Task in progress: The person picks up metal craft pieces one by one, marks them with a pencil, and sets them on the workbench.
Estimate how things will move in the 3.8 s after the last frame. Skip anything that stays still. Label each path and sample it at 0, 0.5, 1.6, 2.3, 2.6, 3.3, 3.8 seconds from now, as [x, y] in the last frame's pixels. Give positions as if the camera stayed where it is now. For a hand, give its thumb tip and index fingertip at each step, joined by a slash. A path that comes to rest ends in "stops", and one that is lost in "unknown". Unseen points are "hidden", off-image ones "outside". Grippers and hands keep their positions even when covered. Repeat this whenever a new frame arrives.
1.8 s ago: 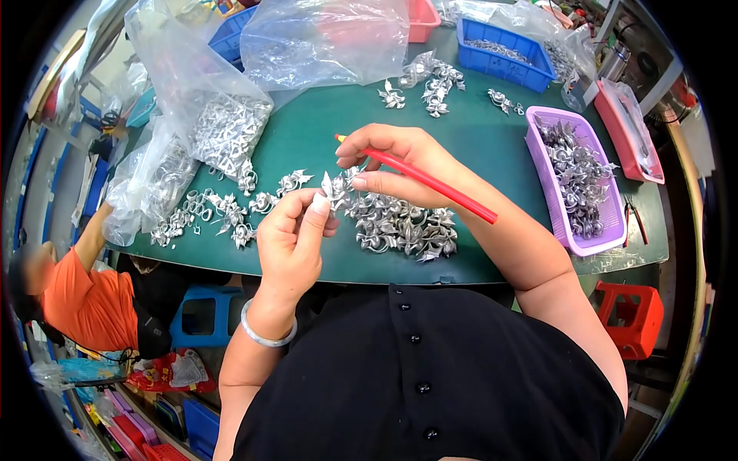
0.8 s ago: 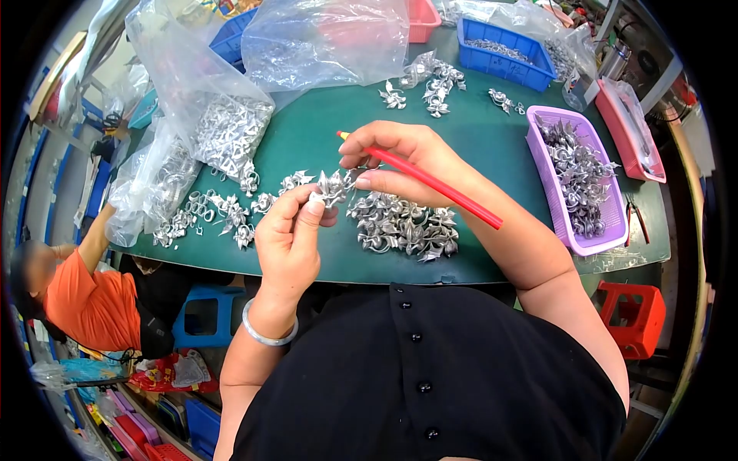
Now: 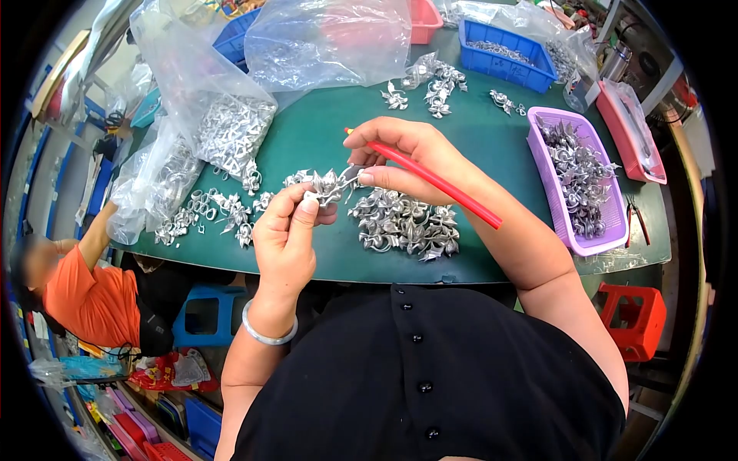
left hand: [311, 200]/[316, 184] [307, 199]/[314, 186] [305, 197]/[312, 180] [320, 211]/[322, 197] [318, 212]/[319, 193] [316, 219]/[295, 178] [315, 214]/[304, 175]
right hand: [363, 179]/[351, 147] [366, 178]/[350, 150] [370, 167]/[353, 148] [372, 166]/[357, 145] [373, 168]/[357, 147] stops

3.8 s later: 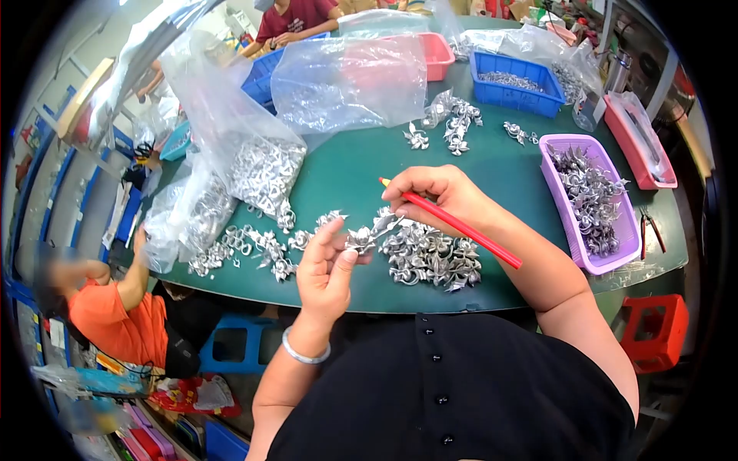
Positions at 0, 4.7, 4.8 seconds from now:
red pencil: [452, 221] [351, 244] [324, 251]
silver metal flower piece: [371, 230] hidden [390, 211]
left hand: [352, 253]/[340, 218] [180, 433]/[187, 456] [169, 417]/[180, 436]
right hand: [400, 216]/[389, 200] [334, 239]/[327, 224] [314, 246]/[307, 233]

